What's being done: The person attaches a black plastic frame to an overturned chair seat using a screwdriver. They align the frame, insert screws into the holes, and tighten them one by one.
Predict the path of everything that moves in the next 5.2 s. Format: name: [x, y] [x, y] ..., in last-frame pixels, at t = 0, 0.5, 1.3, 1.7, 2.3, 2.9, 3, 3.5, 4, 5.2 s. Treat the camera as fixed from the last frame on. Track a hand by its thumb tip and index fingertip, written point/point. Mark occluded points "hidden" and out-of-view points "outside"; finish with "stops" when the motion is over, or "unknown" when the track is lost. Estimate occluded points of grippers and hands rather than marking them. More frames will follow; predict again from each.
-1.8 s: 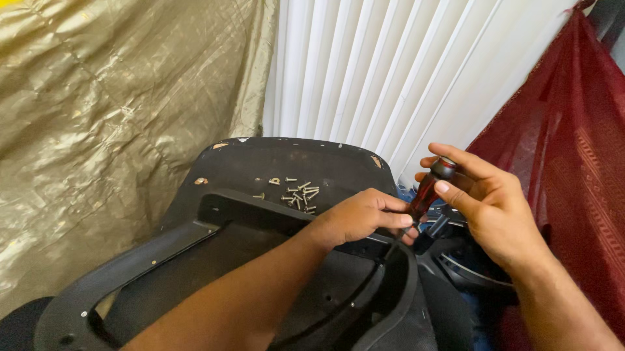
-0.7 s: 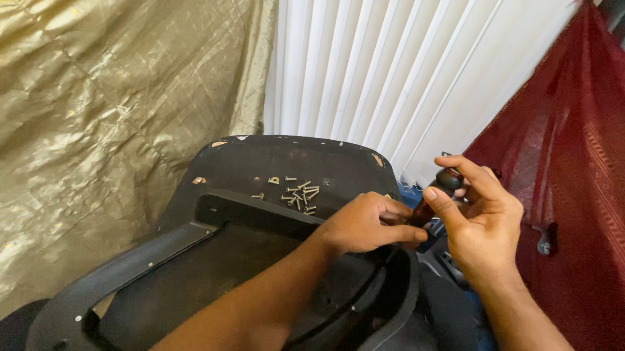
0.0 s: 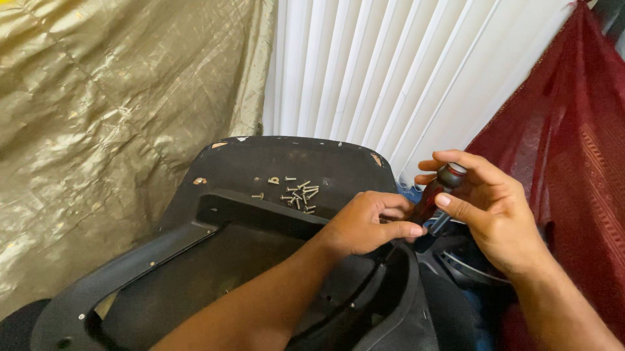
red and black screwdriver: [424, 209] [424, 213] [418, 208] [416, 208] [423, 217] [416, 225] [417, 227] [411, 239] [444, 271] outside
black plastic armrest frame: [234, 268] [234, 268] [234, 268] [234, 268] [234, 268] [234, 268] [234, 268] [256, 273] [265, 274] [275, 307]
left hand: [416, 231]/[419, 225] [412, 227]/[426, 231] [420, 235]/[421, 225] [411, 231]/[425, 229] [410, 231]/[427, 232] [373, 246]/[404, 221] [368, 269]/[392, 236] outside/[309, 309] outside/[295, 310] outside
right hand: [439, 198]/[436, 155] [435, 204]/[441, 162] [419, 192]/[424, 156] [427, 199]/[420, 156] [418, 196]/[437, 163] [415, 206]/[437, 173] [421, 205]/[444, 175] [413, 244]/[425, 202] [447, 285]/[460, 262] [498, 285]/[450, 275]

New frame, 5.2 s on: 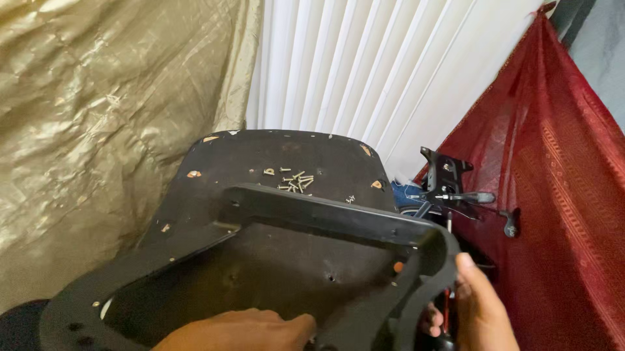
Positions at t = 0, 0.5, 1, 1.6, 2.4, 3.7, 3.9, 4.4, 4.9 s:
red and black screwdriver: [446, 317] [478, 244] [507, 178] [412, 191] [440, 194] [441, 181] [431, 173] [414, 192] [398, 166]
black plastic armrest frame: [269, 278] [470, 181] [461, 180] [383, 199] [405, 203] [399, 171] [380, 154] [306, 158] [184, 118]
left hand: outside/[287, 343] [352, 265]/[408, 249] [284, 203]/[295, 173] [183, 236]/[144, 212] [184, 239]/[152, 226] [249, 198]/[249, 171] [306, 190]/[316, 137] [308, 216]/[304, 169] [216, 128]/[185, 105]
right hand: [462, 254]/[423, 250] outside/[594, 201] [462, 210]/[470, 207] [389, 218]/[403, 213] [410, 216]/[422, 220] [407, 208]/[427, 191] [403, 207]/[420, 178] [396, 228]/[393, 172] [387, 174]/[392, 159]

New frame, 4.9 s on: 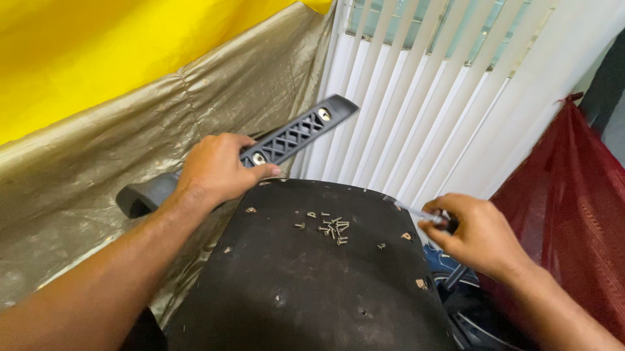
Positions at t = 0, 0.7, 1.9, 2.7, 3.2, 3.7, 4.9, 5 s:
red and black screwdriver: [433, 218] [396, 277] [393, 276] [399, 263] [410, 242] [416, 275] [417, 248] [443, 248]
black plastic armrest frame: [249, 164] [223, 203] [242, 222] [230, 252] [236, 275] [238, 303] [288, 314] [283, 309]
black chair seat: [320, 273] [320, 273] [320, 273] [328, 269] [349, 273] [346, 267] [336, 246] [333, 245]
left hand: [277, 174]/[255, 154] [237, 197]/[215, 204] [260, 217]/[242, 203] [249, 229]/[249, 245] [249, 253]/[254, 260] [254, 281]/[249, 285] [313, 299]/[305, 301] [307, 292]/[299, 293]
right hand: [422, 224]/[428, 211] [398, 286]/[404, 279] [392, 284]/[401, 276] [397, 269]/[401, 261] [407, 248]/[413, 242] [415, 284]/[418, 268] [408, 254]/[427, 241] [427, 253]/[455, 255]

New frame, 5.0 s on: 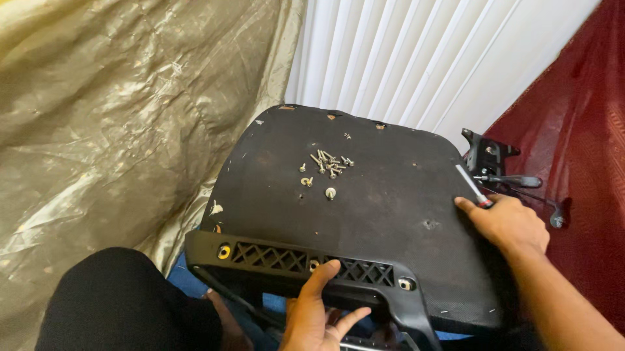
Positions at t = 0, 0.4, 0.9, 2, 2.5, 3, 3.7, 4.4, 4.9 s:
red and black screwdriver: [480, 198] [503, 207] [506, 227] [500, 230] [473, 215] [456, 248] stops
black plastic armrest frame: [305, 283] [302, 270] [297, 271] [286, 250] [295, 258] [287, 261] [301, 269] [287, 266] [271, 253]
black chair seat: [358, 207] [355, 202] [361, 209] [362, 212] [371, 215] [366, 227] stops
left hand: [333, 265]/[318, 260] [328, 250]/[328, 245] [322, 264]/[308, 253] [303, 237]/[280, 251] [300, 240]/[295, 254] [217, 197]/[242, 208] [235, 212]/[222, 238] [194, 196]/[208, 223] [190, 169]/[195, 194]
right hand: [459, 204]/[487, 203] [472, 205]/[483, 221] [475, 222]/[484, 247] [462, 219]/[485, 230] [457, 220]/[467, 202] [367, 265]/[376, 224] [381, 315]/[380, 248] [357, 332]/[362, 249] outside/[344, 246]

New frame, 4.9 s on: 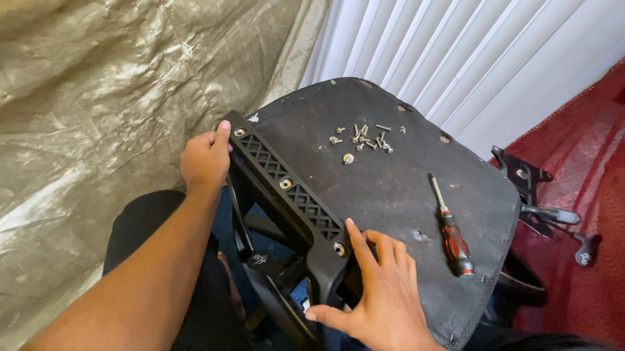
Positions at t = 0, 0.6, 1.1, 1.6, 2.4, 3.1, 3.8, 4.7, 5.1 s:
black plastic armrest frame: [281, 214] [282, 217] [292, 223] [310, 230] [312, 233] [308, 238] [306, 232] stops
left hand: [225, 125]/[225, 150] [242, 150]/[243, 154] [256, 162]/[260, 169] [272, 175]/[277, 178] [277, 184]/[256, 192] [263, 192]/[259, 190] [255, 178]/[231, 178] [232, 167]/[240, 178] [230, 172]/[240, 180]
right hand: [312, 311]/[351, 219] [327, 311]/[353, 225] [363, 304]/[376, 221] [371, 284]/[397, 225] [376, 288]/[395, 227] [381, 299]/[391, 230] [373, 292]/[388, 223] [369, 290]/[385, 228] [363, 287]/[383, 228]

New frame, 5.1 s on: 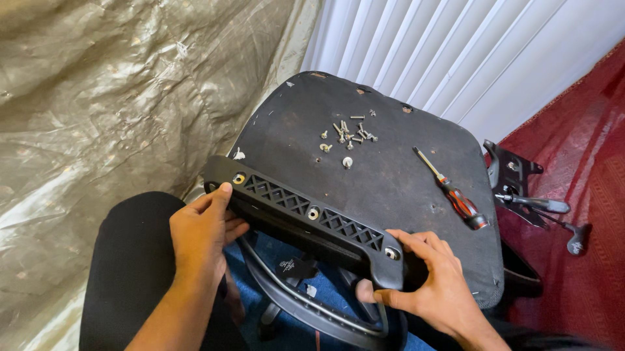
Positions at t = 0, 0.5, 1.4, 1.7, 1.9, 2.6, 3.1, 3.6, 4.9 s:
black plastic armrest frame: [308, 244] [308, 241] [307, 242] [307, 241] [305, 239] [302, 236] stops
left hand: [224, 186]/[234, 194] [257, 194]/[248, 216] [294, 203]/[290, 213] [289, 198]/[281, 216] [286, 192]/[233, 204] [280, 193]/[225, 190] [287, 193]/[222, 184] [295, 200]/[221, 185] [294, 201]/[230, 200]

